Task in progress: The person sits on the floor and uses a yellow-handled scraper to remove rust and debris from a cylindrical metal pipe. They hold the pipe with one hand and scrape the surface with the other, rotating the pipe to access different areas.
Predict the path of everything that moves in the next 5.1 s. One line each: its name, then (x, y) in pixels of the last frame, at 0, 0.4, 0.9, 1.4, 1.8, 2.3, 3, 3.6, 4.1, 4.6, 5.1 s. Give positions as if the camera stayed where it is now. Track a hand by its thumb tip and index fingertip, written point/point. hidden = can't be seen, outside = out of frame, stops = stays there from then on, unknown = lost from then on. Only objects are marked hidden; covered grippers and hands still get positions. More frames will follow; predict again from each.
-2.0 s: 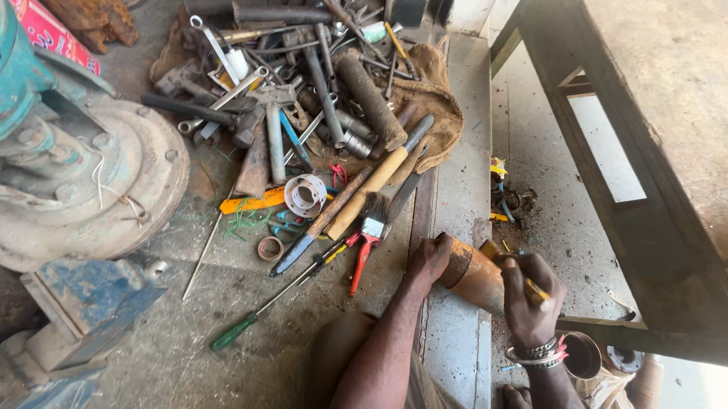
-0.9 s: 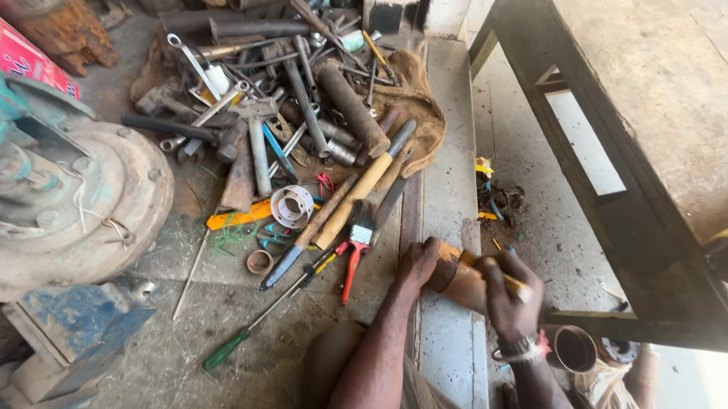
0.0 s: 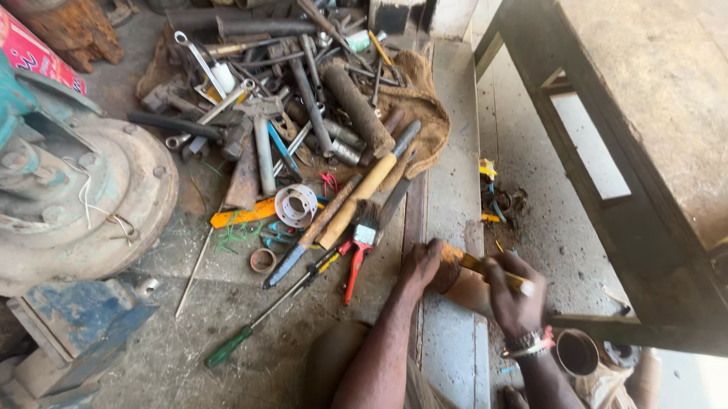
yellow-handled metal scraper: (496, 273) (492, 273) (489, 272) (494, 275) (490, 272) (485, 272) (484, 269) (467, 266) (475, 269) stops
left hand: (437, 238)/(434, 264) (438, 239)/(436, 263) (439, 237)/(436, 261) (439, 239)/(438, 263) (438, 239)/(435, 263) (432, 237)/(437, 242) (432, 236)/(441, 245) (432, 237)/(443, 247) (431, 238)/(437, 249) (426, 236)/(427, 239) (426, 235)/(428, 244)
right hand: (494, 258)/(488, 264) (493, 260)/(484, 263) (485, 259)/(481, 267) (484, 258)/(480, 265) (488, 262)/(480, 266) (474, 258)/(468, 261) (475, 255)/(467, 258) (460, 253)/(457, 257) (468, 255)/(460, 258) (478, 260)/(470, 260) (472, 259)/(467, 265)

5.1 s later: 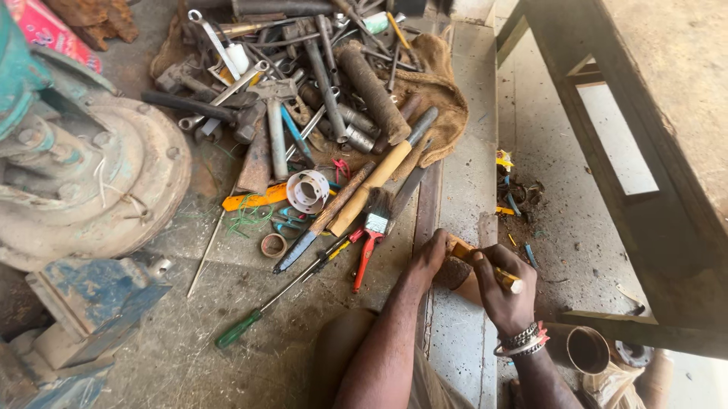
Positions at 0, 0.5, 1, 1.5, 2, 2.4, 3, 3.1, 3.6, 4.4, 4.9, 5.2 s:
rusty cylindrical metal pipe: (469, 278) (470, 278) (473, 274) (470, 276) (468, 277) (477, 276) (490, 269) (488, 263) (478, 267) (490, 261) (488, 266) (484, 267)
yellow-handled metal scraper: (488, 266) (503, 276) (510, 275) (497, 274) (496, 270) (530, 282) hidden hidden hidden hidden hidden hidden
left hand: (438, 228)/(439, 237) (439, 234)/(441, 240) (439, 227)/(440, 234) (438, 227)/(439, 232) (439, 225)/(443, 231) (448, 239)/(447, 224) (456, 230)/(449, 229) (459, 229)/(451, 225) (456, 256)/(443, 239) (463, 256)/(458, 237) (458, 266)/(457, 249) (456, 251)/(455, 250)
right hand: (484, 255)/(480, 261) (494, 259)/(486, 260) (503, 262)/(494, 265) (500, 260)/(490, 261) (495, 258)/(491, 264) (513, 278)/(509, 274) (543, 388)/(544, 375) (538, 382)/(540, 369) (529, 370)/(539, 357) (516, 377)/(523, 353) (514, 400)/(530, 356) outside/(550, 400)

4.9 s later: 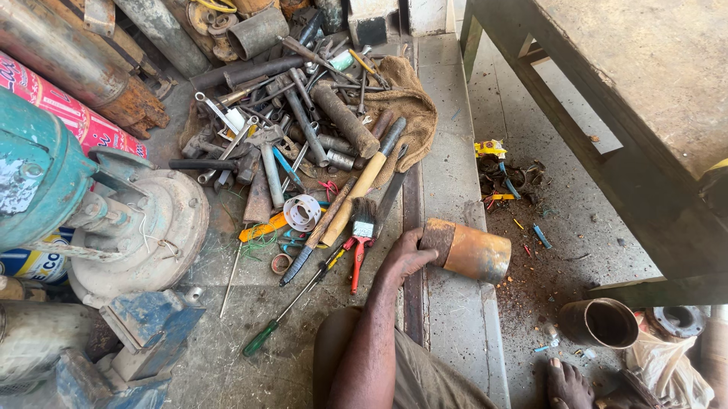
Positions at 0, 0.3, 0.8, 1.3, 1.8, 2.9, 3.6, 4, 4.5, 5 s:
rusty cylindrical metal pipe: (464, 250) (459, 251) (458, 252) (449, 263) (444, 259) (441, 262) (443, 265) (444, 265) (446, 263) (441, 266)
yellow-handled metal scraper: hidden hidden (545, 336) (454, 252) (452, 247) (453, 239) (445, 244) stops
left hand: (434, 254)/(434, 239) (429, 241)/(431, 241) (413, 215)/(421, 243) (404, 216)/(428, 233) (397, 211)/(420, 225) stops
right hand: (536, 385)/(543, 336) (569, 401)/(557, 373) (544, 355)/(534, 325) (441, 255)/(447, 243) (435, 246)/(440, 233) (434, 238)/(439, 226) (427, 242)/(431, 231) (429, 243)/(432, 232) stops

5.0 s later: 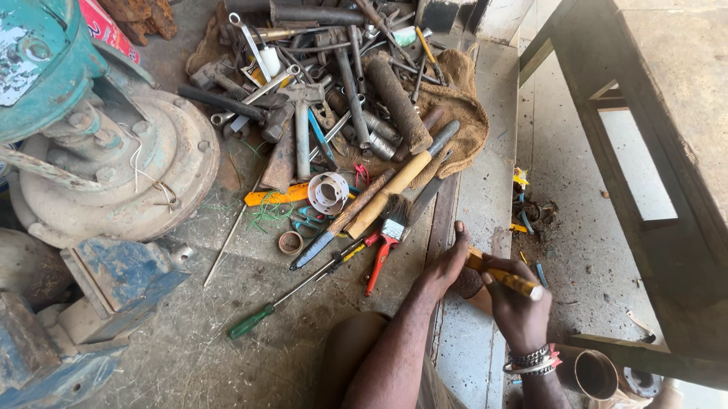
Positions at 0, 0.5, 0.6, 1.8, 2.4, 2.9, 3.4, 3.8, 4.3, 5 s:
yellow-handled metal scraper: (503, 276) (514, 284) (504, 279) (509, 264) (508, 261) (500, 263) (508, 264) (503, 263) (516, 270) (513, 277)
right hand: (489, 274)/(495, 262) (489, 274)/(498, 264) (485, 276)/(493, 264) (490, 258)/(495, 249) (487, 258)/(491, 249) (482, 261)/(490, 250) (487, 261)/(494, 251) (490, 264)/(495, 254) (492, 262)/(499, 252) (489, 274)/(497, 265)

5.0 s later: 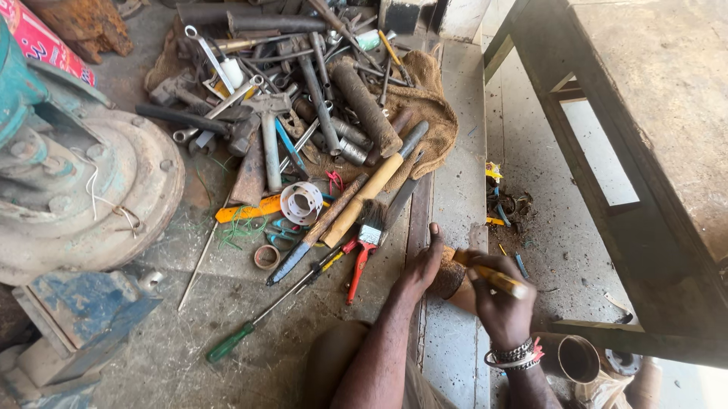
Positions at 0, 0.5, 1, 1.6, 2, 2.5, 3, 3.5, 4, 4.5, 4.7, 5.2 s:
yellow-handled metal scraper: (489, 274) (483, 281) (481, 282) (476, 281) (487, 279) (492, 277) (497, 281) (501, 285) (491, 280) (498, 278) (495, 276) (497, 282)
left hand: (429, 229)/(434, 240) (434, 228)/(436, 242) (432, 226)/(438, 244) (434, 225)/(442, 242) (435, 227)/(441, 241) (436, 226)/(441, 241) (435, 225)/(442, 242) (436, 228)/(441, 239) (435, 228)/(440, 243) (437, 228)/(440, 240) (434, 231)/(437, 246) (446, 245)/(440, 272)
right hand: (466, 272)/(473, 262) (466, 278)/(471, 271) (465, 280)/(471, 270) (458, 280)/(465, 270) (467, 274)/(475, 261) (476, 273)/(482, 263) (474, 274)/(481, 264) (475, 273)/(482, 265) (475, 277)/(481, 264) (481, 273)/(487, 266) (479, 270)/(484, 262) (480, 279)/(484, 267)

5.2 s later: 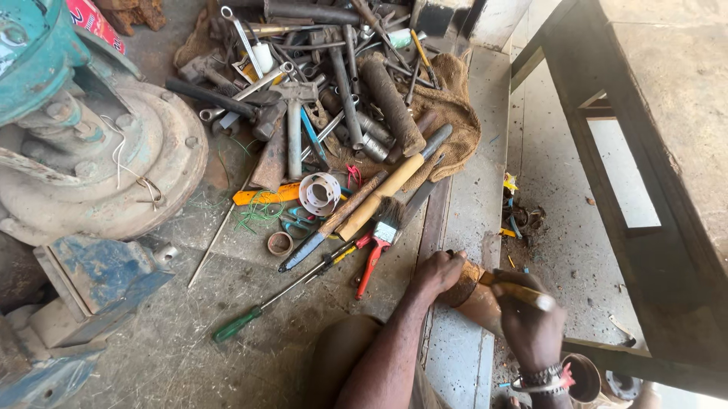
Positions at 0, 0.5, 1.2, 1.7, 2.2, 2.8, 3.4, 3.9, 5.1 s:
yellow-handled metal scraper: (516, 291) (527, 297) (527, 297) (532, 301) (518, 293) (538, 285) (521, 272) (532, 272) (528, 291)
left hand: (462, 250)/(453, 276) (465, 252)/(451, 266) (464, 251)/(458, 274) (461, 259)/(449, 279) stops
right hand: (498, 286)/(504, 275) (504, 287)/(512, 277) (502, 284)/(509, 272) (508, 288)/(508, 276) (502, 286)/(507, 275) (510, 272)/(514, 264) (507, 269)/(507, 263) (510, 264)/(514, 255) (499, 281)/(508, 270)

